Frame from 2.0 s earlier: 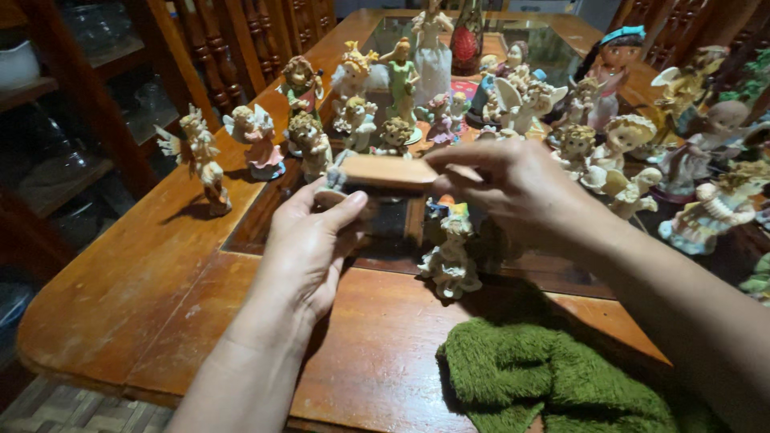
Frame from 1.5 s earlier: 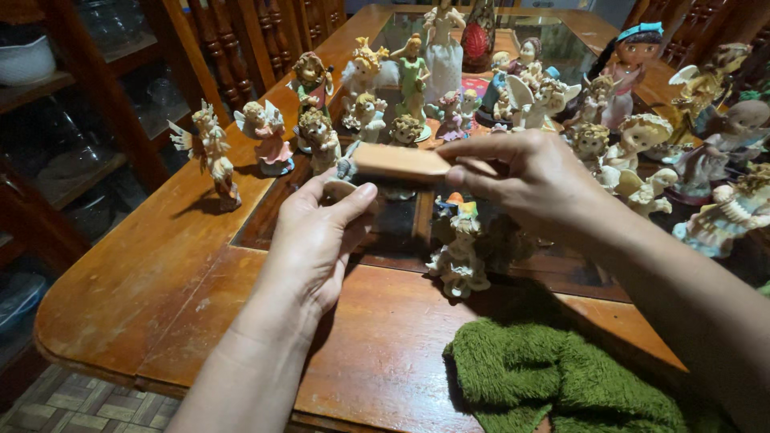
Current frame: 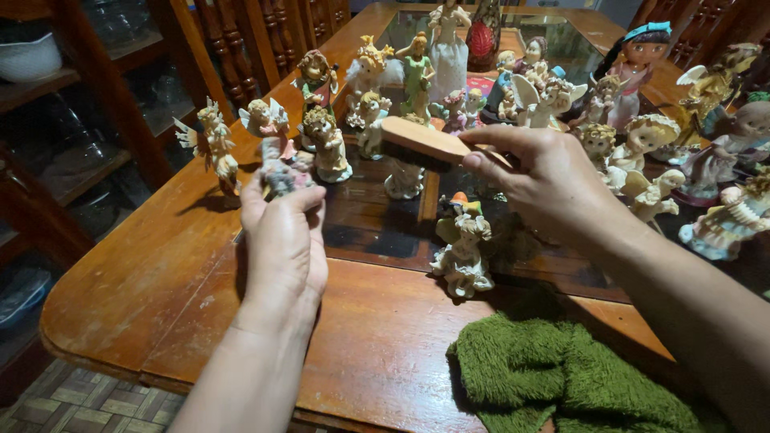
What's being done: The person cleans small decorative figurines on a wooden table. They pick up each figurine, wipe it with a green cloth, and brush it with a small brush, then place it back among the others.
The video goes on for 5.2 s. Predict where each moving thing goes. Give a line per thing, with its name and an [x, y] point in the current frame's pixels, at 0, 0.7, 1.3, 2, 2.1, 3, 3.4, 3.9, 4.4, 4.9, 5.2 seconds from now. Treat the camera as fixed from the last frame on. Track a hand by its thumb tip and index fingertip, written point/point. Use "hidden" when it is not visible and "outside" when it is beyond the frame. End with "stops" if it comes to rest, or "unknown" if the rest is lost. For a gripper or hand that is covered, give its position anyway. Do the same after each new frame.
wooden brush with dark bristles: [443, 149] [433, 167] [408, 152] [442, 139] [418, 146] [614, 209] [648, 288] [633, 274] [624, 281] stops
green fluffy cloth: [563, 375] [563, 375] [563, 375] [563, 375] [563, 375] [563, 375] [563, 375] [563, 375] [563, 375] [387, 291] [348, 297]
gray and pink figurine of two children: [285, 174] [282, 181] [346, 179] [334, 167] [333, 165] [343, 188] [374, 184] [372, 184] [357, 182] [281, 169] [247, 168]
left hand: [318, 187]/[278, 156] [314, 194]/[264, 173] [326, 156]/[345, 154] [308, 153]/[327, 149] [304, 150]/[330, 152] [349, 182]/[330, 173] [378, 184]/[351, 169] [379, 186]/[348, 169] [364, 185]/[327, 164] [308, 181]/[254, 147] [278, 181]/[224, 148]
right hand: [462, 161]/[454, 139] [452, 179]/[447, 154] [447, 170]/[438, 151] [463, 154]/[453, 126] [457, 171]/[445, 139] [673, 215]/[659, 242] [687, 278]/[677, 285] [674, 256]/[682, 264] [594, 390]/[558, 342] [383, 261]/[367, 222] [351, 271]/[339, 254]

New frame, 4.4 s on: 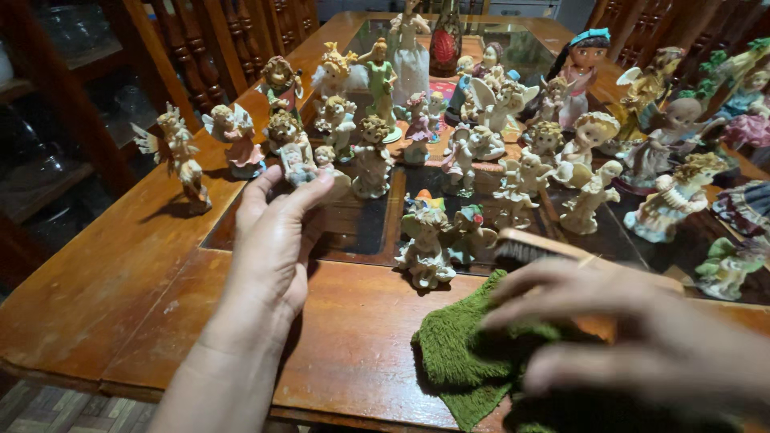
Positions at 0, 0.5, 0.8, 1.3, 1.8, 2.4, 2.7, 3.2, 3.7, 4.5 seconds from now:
green fluffy cloth: [499, 355] [349, 271] [321, 286] [316, 279] [276, 262] [272, 278] [321, 305] [277, 307] [267, 342] [193, 353]
gray and pink figurine of two children: [313, 173] [251, 159] [230, 159] [213, 155] [180, 149] [223, 161] [254, 182] [268, 197] [258, 205] [272, 204]
left hand: [324, 178]/[290, 161] [268, 175]/[215, 145] [239, 176]/[184, 146] [220, 175]/[166, 138] [190, 171]/[129, 132] [229, 193]/[171, 134] [266, 212]/[228, 142] [280, 225]/[245, 164] [260, 223]/[230, 161] [187, 212]/[85, 159]
right hand: [538, 358]/[508, 318] [342, 248]/[326, 213] [316, 263]/[304, 248] [290, 226]/[298, 220] [246, 229]/[241, 215] [262, 258]/[267, 225] [288, 261]/[321, 225] [286, 310]/[274, 257] [268, 345]/[248, 298] [168, 343]/[132, 308]

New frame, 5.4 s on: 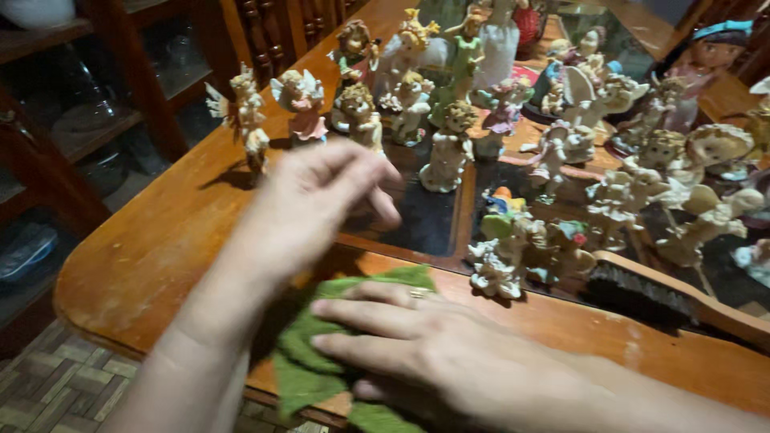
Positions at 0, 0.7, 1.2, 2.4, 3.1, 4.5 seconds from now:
green fluffy cloth: [331, 361] [582, 386] [741, 418] [759, 394] [720, 293] [619, 291]
small fairy figurine with teal hat and red flower: [565, 253] [565, 253] [565, 253] [599, 346] [581, 331] [581, 331]
colorful figurine of two children on green base: [500, 209] [500, 209] [500, 209] [500, 209] [490, 226] [453, 215]
left hand: [384, 169]/[396, 181] [519, 391]/[533, 361] [602, 252]/[575, 189] [741, 351]/[693, 344] [521, 260]/[521, 219] [470, 227]/[459, 215]
right hand: [376, 396]/[322, 346] [633, 425]/[581, 388] outside/[757, 362] outside/[742, 337] [659, 235]/[621, 186] [528, 252]/[482, 229]

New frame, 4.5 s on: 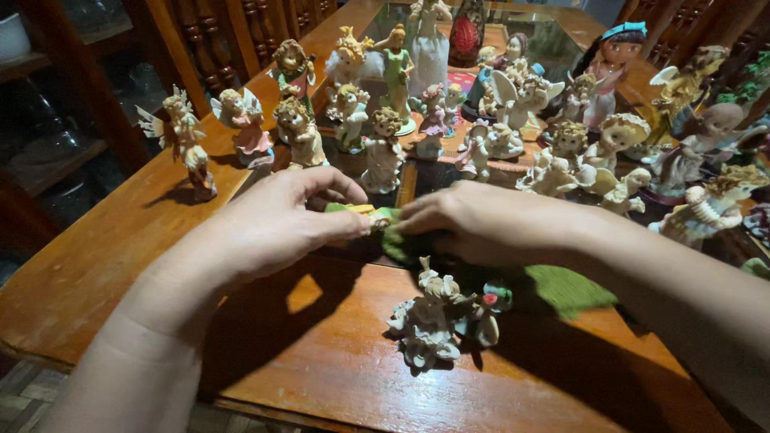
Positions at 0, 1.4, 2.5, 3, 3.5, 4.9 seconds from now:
wooden brush with dark bristles: [599, 270] [599, 270] [599, 270] [673, 292] [727, 309] [616, 306]
green fluffy cloth: [505, 271] [561, 316] [634, 371] [695, 389] stops
colorful figurine of two children on green base: [361, 216] [420, 256] stops
left hand: [365, 226]/[363, 216] [471, 186]/[480, 165] [548, 163]/[571, 153] [497, 144]/[499, 126] [431, 188]/[423, 181] [532, 376]/[547, 274]
right hand: [435, 244]/[394, 227] [504, 254]/[469, 234] [582, 315]/[536, 301] [646, 292]/[617, 255] [739, 340]/[712, 275] [593, 340]/[568, 249]

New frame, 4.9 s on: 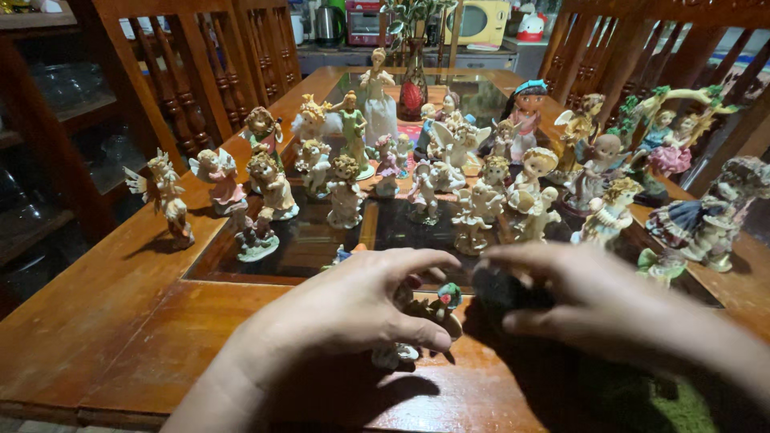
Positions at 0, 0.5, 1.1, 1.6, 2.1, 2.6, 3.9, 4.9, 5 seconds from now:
wooden brush with dark bristles: [511, 291] [553, 269] [550, 263] [480, 213] [479, 207] [484, 202] [459, 220] [438, 218] [441, 220]
white fairy figurine with ruffled base: [395, 344] [423, 351] [452, 335] stops
small fairy figurine with teal hat and red flower: [443, 313] [463, 312] [495, 311] stops
colorful figurine of two children on green base: [349, 256] [349, 256] [349, 256] [383, 238] [409, 228] [414, 238] [407, 251] [405, 255] [404, 258]
left hand: [444, 344]/[455, 271] [475, 342]/[478, 286] [483, 291]/[465, 231] [394, 247]/[387, 231] [381, 210]/[412, 217] [391, 219]/[422, 227] [397, 230]/[430, 231] [387, 232]/[412, 234] [389, 231]/[412, 234]
right hand: [506, 325]/[483, 256] [531, 306]/[516, 254] [569, 286]/[544, 244] [486, 249]/[479, 208] [489, 230]/[477, 197] [504, 226]/[495, 201] [486, 247]/[483, 215] [448, 242]/[443, 213] [449, 237]/[443, 207]

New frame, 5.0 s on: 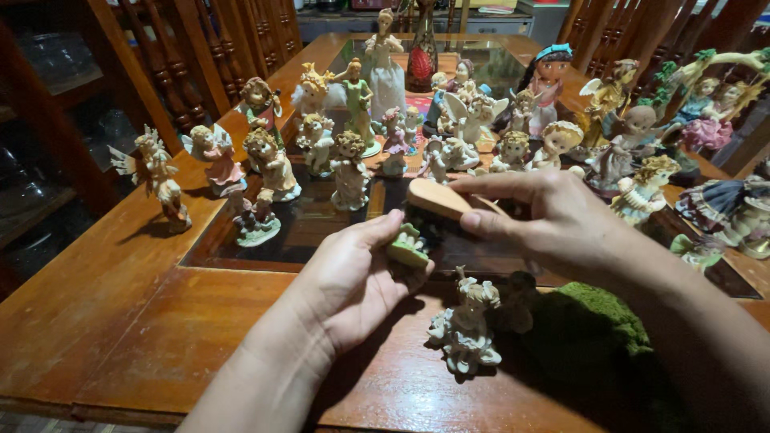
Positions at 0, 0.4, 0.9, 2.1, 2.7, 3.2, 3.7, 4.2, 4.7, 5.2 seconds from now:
wooden brush with dark bristles: [457, 207] [455, 201] [461, 209] [466, 206] [450, 206] [456, 199] [430, 216] [425, 222] [448, 197] [453, 182]
colorful figurine of two children on green base: [411, 244] [411, 238] [405, 224] [395, 219] [394, 229] [397, 231] [394, 240] [395, 247] [391, 235] [400, 231]
left hand: [395, 211]/[420, 214] [396, 206]/[421, 206] [389, 204]/[413, 202] [372, 200]/[395, 195] [377, 209]/[398, 203] [394, 217]/[410, 208] [420, 252]/[388, 202] [402, 258]/[372, 203] [414, 251]/[383, 202] [398, 227]/[411, 220]
right hand: [462, 220]/[456, 185] [469, 220]/[457, 190] [469, 226]/[456, 194] [474, 229]/[467, 194] [460, 223]/[451, 186] [460, 220]/[461, 183] [443, 236]/[435, 190] [444, 243]/[429, 202] [448, 220]/[448, 182] [451, 204]/[458, 172]

